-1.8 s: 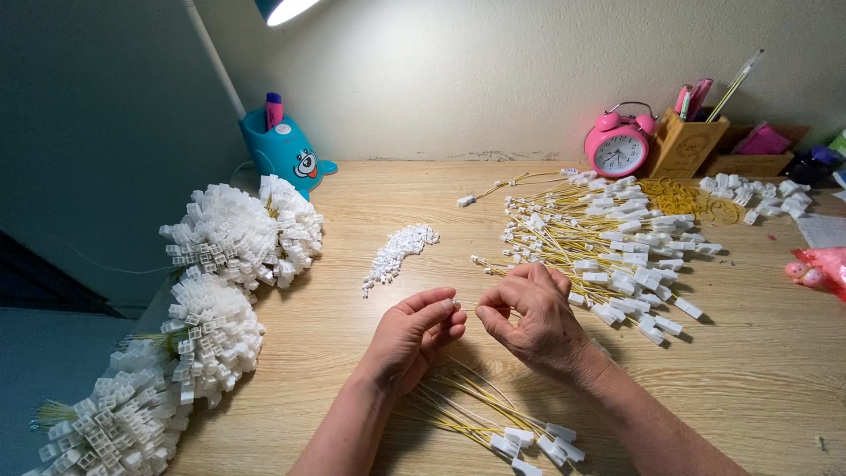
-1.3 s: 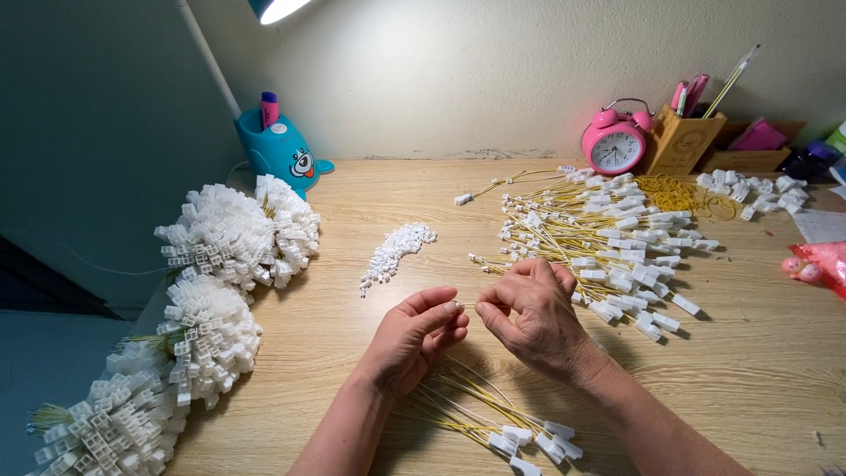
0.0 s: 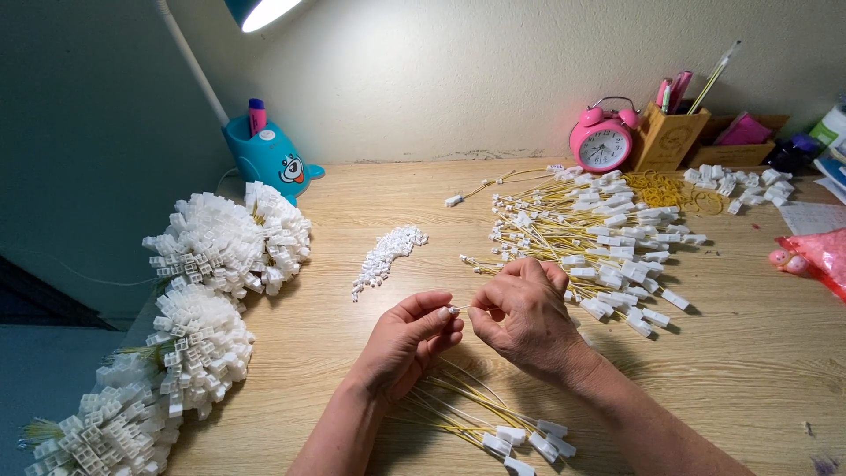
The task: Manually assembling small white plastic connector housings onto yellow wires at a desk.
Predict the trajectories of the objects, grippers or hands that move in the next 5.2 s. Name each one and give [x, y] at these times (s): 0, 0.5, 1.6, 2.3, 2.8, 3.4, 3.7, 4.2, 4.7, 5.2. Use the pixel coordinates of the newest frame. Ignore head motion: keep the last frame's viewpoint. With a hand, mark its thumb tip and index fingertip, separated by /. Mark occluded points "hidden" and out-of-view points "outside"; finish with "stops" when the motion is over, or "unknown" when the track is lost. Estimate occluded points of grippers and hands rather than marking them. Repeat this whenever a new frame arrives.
yellow wire pair with white connector: [473, 311] [472, 311] [473, 311] [545, 291] [552, 304] [552, 304] [552, 304] hidden hidden hidden
yellow wire pair with white connector: hidden hidden hidden hidden hidden [519, 410] [524, 414] [514, 400] [531, 334] [495, 326]
small white connector housing: [452, 309] [451, 310] [460, 309] [515, 283] [515, 286] [515, 286] [515, 286] hidden hidden hidden
small bunch of yellow wires with connectors: [480, 428] [480, 428] [480, 428] [480, 428] [490, 434] [485, 435] [490, 436] [486, 447] [480, 453] [480, 453]
left hand: [449, 315]/[447, 299] [448, 315]/[447, 299] [455, 314]/[454, 304] [460, 320]/[466, 306] [497, 412]/[503, 385] [474, 401]/[487, 396] [478, 408]/[489, 400] [467, 425]/[466, 420] [472, 382]/[465, 352] [484, 321]/[492, 330]
right hand: [474, 312]/[479, 319] [474, 312]/[481, 320] [469, 313]/[474, 318] [532, 287]/[528, 272] [540, 425]/[551, 425] [564, 416]/[560, 413] [562, 425]/[562, 418] [564, 392]/[566, 389] [589, 347]/[598, 368] [538, 327]/[543, 342]

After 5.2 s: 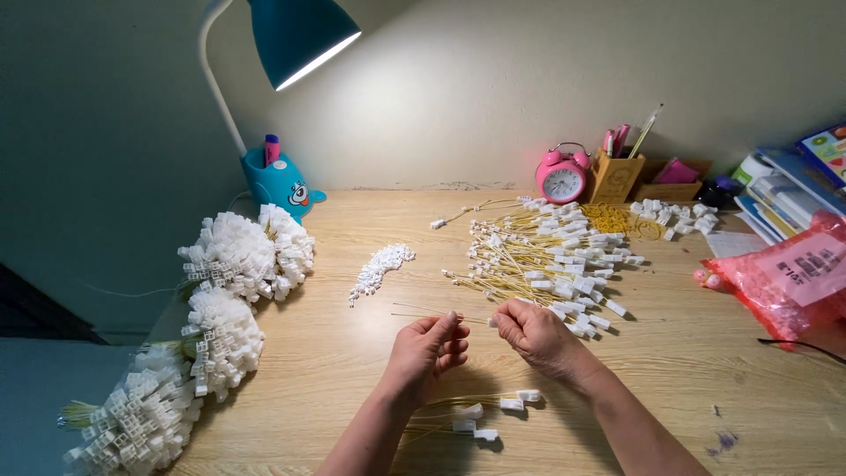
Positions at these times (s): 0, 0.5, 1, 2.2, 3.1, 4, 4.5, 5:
yellow wire pair with white connector: [463, 319] [472, 319] [469, 317] [472, 327] [486, 325] [480, 333] stops
small white connector housing: hidden hidden hidden hidden [378, 317] [448, 322] [453, 326] [455, 329]
left hand: [454, 314]/[461, 322] [424, 304]/[427, 311] [420, 310]/[418, 304] [369, 286]/[331, 260] [385, 320]/[384, 308] [449, 321]/[449, 314] [448, 326]/[451, 321] [451, 332]/[450, 324]
right hand: [497, 319]/[501, 332] [518, 322]/[525, 336] [518, 323]/[515, 326] [468, 326]/[473, 339] [481, 324]/[485, 335] [476, 334]/[479, 343] stops

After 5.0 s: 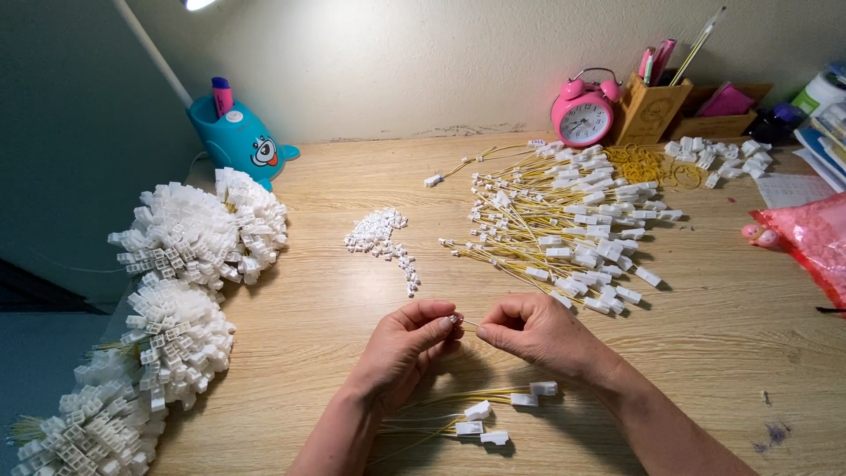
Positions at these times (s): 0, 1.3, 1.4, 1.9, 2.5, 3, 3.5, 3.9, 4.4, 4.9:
right hand: [478, 331]/[487, 342] [483, 331]/[498, 343] [484, 330]/[497, 341] [487, 333]/[496, 341] [485, 328]/[489, 339] [477, 329]/[483, 341] [471, 332]/[462, 321] [469, 330]/[467, 322] [474, 318]/[480, 321] [477, 316]/[483, 322]

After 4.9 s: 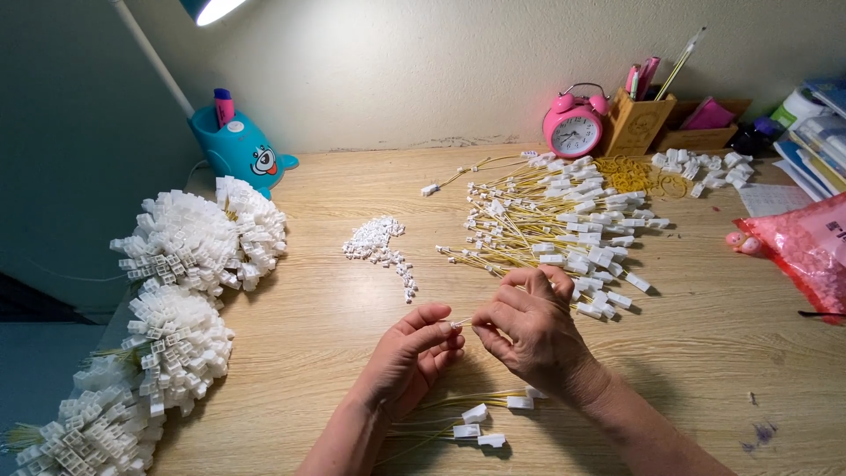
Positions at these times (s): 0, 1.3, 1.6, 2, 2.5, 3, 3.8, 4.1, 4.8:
yellow wire pair with white connector: [477, 325] [507, 298] stops
yellow wire pair with white connector: [484, 394] [484, 394] [491, 374] [497, 329] [484, 355] [488, 331] [490, 326] [488, 336] [466, 326]
small white connector housing: [455, 324] [463, 277] stops
left hand: [454, 330]/[446, 312] [442, 317]/[443, 299] [456, 327]/[460, 314] [435, 307]/[454, 309] [473, 350]/[479, 353] [442, 339]/[440, 350] [433, 330]/[434, 340] [439, 336]/[437, 348] [439, 325]/[438, 330]
right hand: [474, 321]/[481, 326] [520, 361]/[515, 354] [545, 379]/[540, 365] [560, 337]/[556, 322] [502, 353]/[500, 340] [542, 336]/[538, 322] [554, 335]/[551, 324] [510, 351]/[508, 327] [456, 326]/[458, 335]

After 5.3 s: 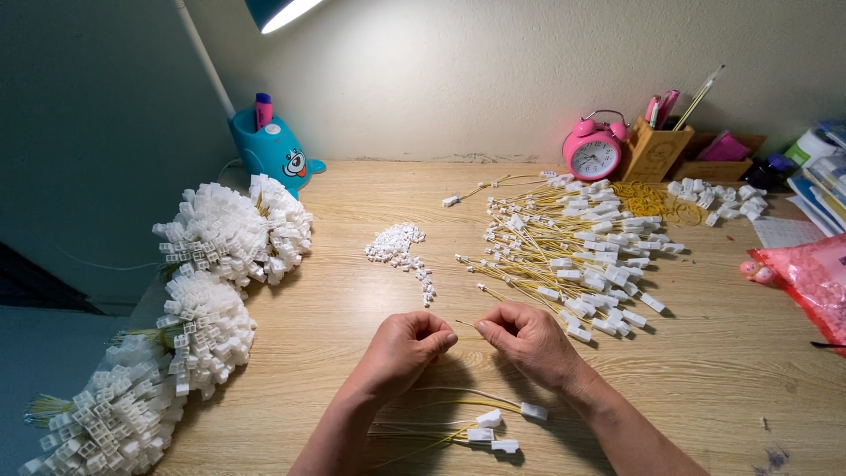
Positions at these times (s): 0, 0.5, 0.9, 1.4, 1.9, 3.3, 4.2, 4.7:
small white connector housing: hidden hidden hidden [435, 294] [454, 310] [460, 321] stops
left hand: [454, 336]/[450, 344] [419, 302]/[417, 295] [431, 298]/[431, 295] [431, 296]/[429, 295] [450, 310]/[449, 299] [459, 325]/[452, 310] stops

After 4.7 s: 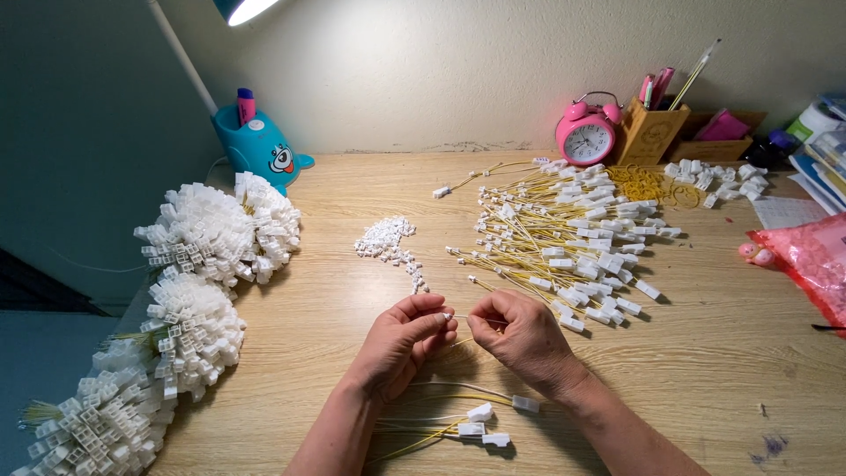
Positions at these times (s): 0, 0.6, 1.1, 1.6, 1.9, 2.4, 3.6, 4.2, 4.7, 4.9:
left hand: [446, 320]/[439, 303] [447, 319]/[440, 305] [445, 315]/[442, 305] [435, 307]/[430, 297] [444, 314]/[440, 302] [444, 315]/[440, 302] [445, 318]/[442, 302] [446, 319]/[441, 302] [449, 319]/[444, 301] [441, 311]/[435, 297]
right hand: [473, 320]/[476, 327] [470, 324]/[474, 331] [465, 319]/[465, 324] [472, 316]/[472, 322] [469, 317]/[471, 322] [470, 318]/[470, 326] [467, 321]/[469, 326] [467, 323]/[467, 326] [462, 322]/[466, 325] [454, 325]/[455, 316]

